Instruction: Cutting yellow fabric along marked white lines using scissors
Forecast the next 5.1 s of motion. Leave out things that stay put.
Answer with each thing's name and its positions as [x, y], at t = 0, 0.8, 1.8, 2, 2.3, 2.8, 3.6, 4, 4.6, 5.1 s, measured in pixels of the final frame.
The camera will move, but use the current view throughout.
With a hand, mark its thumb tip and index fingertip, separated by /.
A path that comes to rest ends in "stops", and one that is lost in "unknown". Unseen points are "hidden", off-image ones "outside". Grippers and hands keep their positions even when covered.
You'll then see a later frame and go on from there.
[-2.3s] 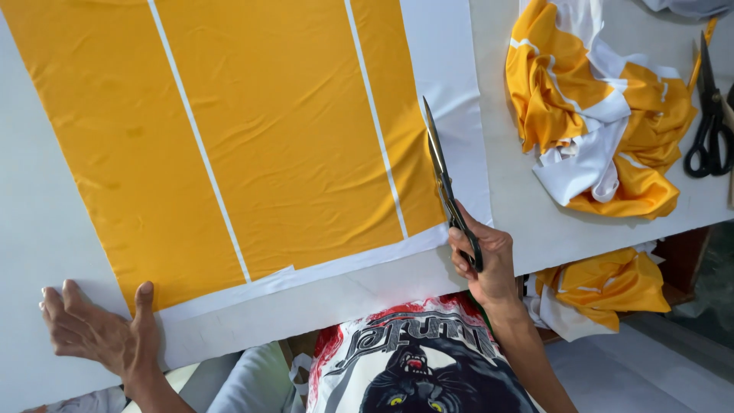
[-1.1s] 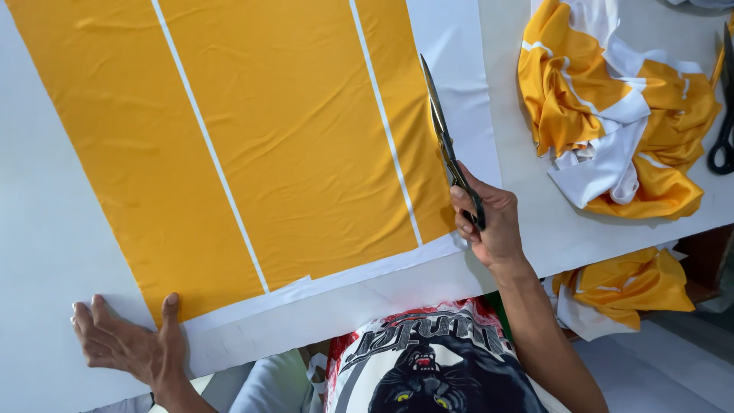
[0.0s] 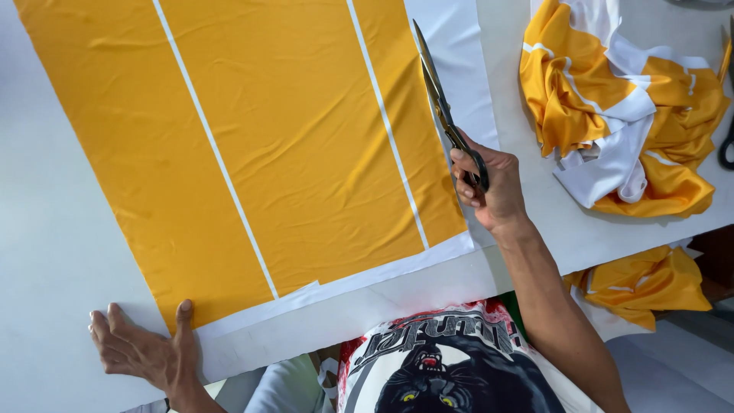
large black-handled tailor scissors with brass pivot: [444, 111] [433, 89] [425, 44] [424, 47] [421, 32] [417, 20] outside outside outside outside
right hand: [454, 153]/[451, 130] [438, 135]/[441, 106] [430, 87]/[427, 69] [425, 90]/[429, 65] [427, 73]/[424, 53] [422, 57]/[417, 45] [412, 15]/[430, 32] [408, 2]/[419, 11] outside outside

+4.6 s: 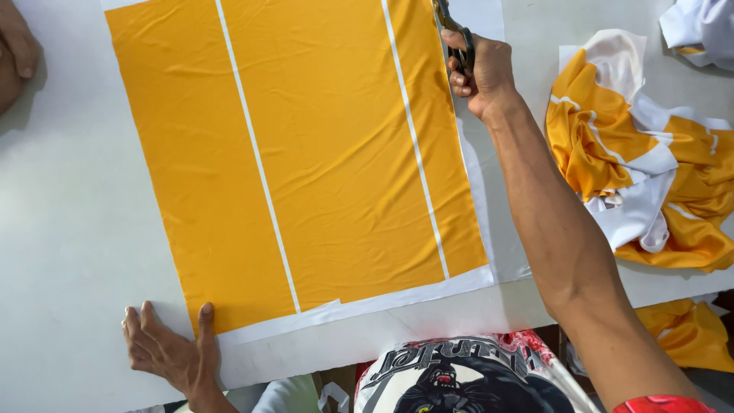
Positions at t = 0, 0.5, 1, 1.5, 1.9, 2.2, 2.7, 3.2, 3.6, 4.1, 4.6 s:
large black-handled tailor scissors with brass pivot: [444, 16] outside outside outside [495, 59] [571, 196] [673, 332] [568, 337] [419, 396] [353, 378] [361, 363]
white fabric strip: [482, 23] [482, 23] [482, 23] [482, 23] [482, 23] [482, 23] [536, 257] [488, 363] [448, 349] stops
left hand: [207, 303]/[146, 304] [206, 303]/[145, 304] [205, 305]/[144, 305] [205, 308]/[145, 307] [192, 307]/[144, 303] [271, 289]/[242, 284] [553, 373]/[542, 349] [501, 392]/[510, 372] [287, 317]/[287, 311] [214, 343]/[150, 293] [221, 346]/[167, 290]
right hand: [444, 35]/[454, 47] [442, 17]/[450, 23] outside/[449, 7] outside [491, 106]/[503, 72] [537, 253]/[576, 208] [664, 381]/[664, 343] outside/[575, 345] outside/[435, 408] outside/[353, 409] outside/[372, 382]

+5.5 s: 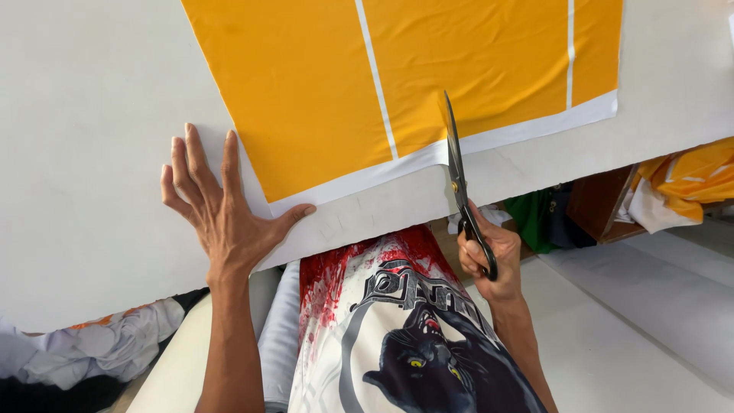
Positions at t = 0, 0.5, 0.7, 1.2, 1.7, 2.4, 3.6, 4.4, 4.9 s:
large black-handled tailor scissors with brass pivot: [459, 186] [460, 179] [458, 185] [455, 169] [453, 144] [451, 116] [446, 59] [438, 27] outside
right hand: [466, 245]/[469, 205] [466, 239]/[469, 196] [461, 241]/[469, 201] [460, 229]/[468, 188] [459, 206]/[465, 164] [463, 178]/[464, 138] [460, 122]/[459, 84] [446, 98]/[452, 55] [445, 64]/[448, 20]

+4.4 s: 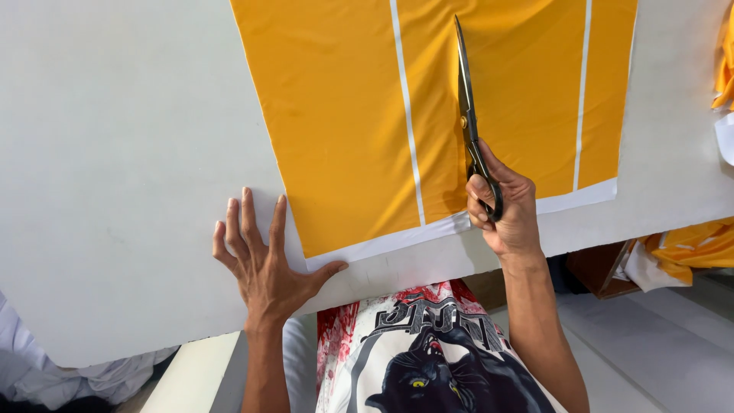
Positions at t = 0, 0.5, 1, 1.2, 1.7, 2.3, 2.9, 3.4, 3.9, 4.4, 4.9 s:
large black-handled tailor scissors with brass pivot: [468, 122] [468, 95] [467, 96] [469, 89] [468, 72] [464, 49] [461, 22] outside outside outside outside
right hand: [473, 182]/[478, 143] [474, 155]/[477, 116] [479, 159]/[479, 117] [483, 149]/[480, 112] [474, 131]/[476, 94] [471, 108]/[471, 73] [470, 82]/[470, 62] [472, 54]/[482, 75] [473, 28]/[480, 48] [472, 10]/[478, 25] outside

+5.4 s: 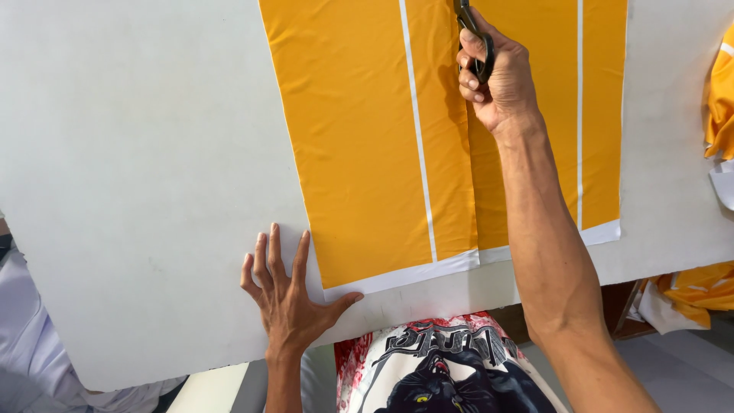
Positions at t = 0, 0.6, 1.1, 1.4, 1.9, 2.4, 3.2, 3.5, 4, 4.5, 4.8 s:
large black-handled tailor scissors with brass pivot: [467, 16] [476, 10] outside outside outside outside [611, 339] [634, 325] [660, 204] [702, 159] [702, 159]
yellow fabric panel with white lines: [447, 106] [447, 106] [447, 106] [447, 106] [447, 106] [447, 106] [497, 111] [479, 106] [338, 119] [485, 151] [572, 203]
left hand: [365, 293]/[306, 232] [363, 292]/[307, 231] [362, 292]/[305, 233] [363, 293]/[309, 233] [364, 294]/[311, 235] [365, 294]/[312, 233] [518, 135]/[441, 44] [461, 151]/[441, 92] [300, 178]/[274, 148] [466, 199]/[475, 179] [507, 265]/[511, 261]
right hand: [462, 33]/[461, 7] [466, 8]/[467, 12] [474, 3]/[469, 5] [483, 11]/[473, 10] outside outside [567, 359]/[569, 332] [573, 338]/[591, 316] [598, 223]/[635, 207] [591, 238]/[629, 209] [513, 265]/[529, 232]

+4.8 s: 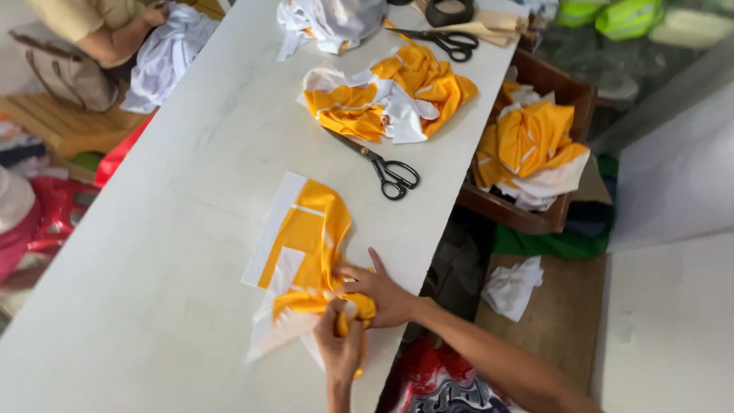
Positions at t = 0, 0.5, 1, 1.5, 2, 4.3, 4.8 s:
large black-handled tailor scissors with brass pivot: [367, 154] [367, 154] [367, 154] [364, 151] [361, 149] [330, 102] [330, 102]
yellow fabric panel with white lines: [310, 270] [510, 176] [525, 145] [535, 148] [525, 162] stops
yellow fabric panel with white lines and wide white border: hidden hidden hidden hidden hidden [333, 15] [400, 147]
left hand: [353, 324]/[348, 321] [383, 275]/[387, 266] [433, 181]/[424, 165] [428, 168]/[418, 159] [436, 172]/[416, 158] [324, 3]/outside [412, 259]/[408, 242]
right hand: [346, 324]/[330, 298] [535, 180]/[546, 167] [510, 164]/[521, 144] [494, 140]/[520, 127] [536, 96]/[540, 83] outside/[480, 1] unknown

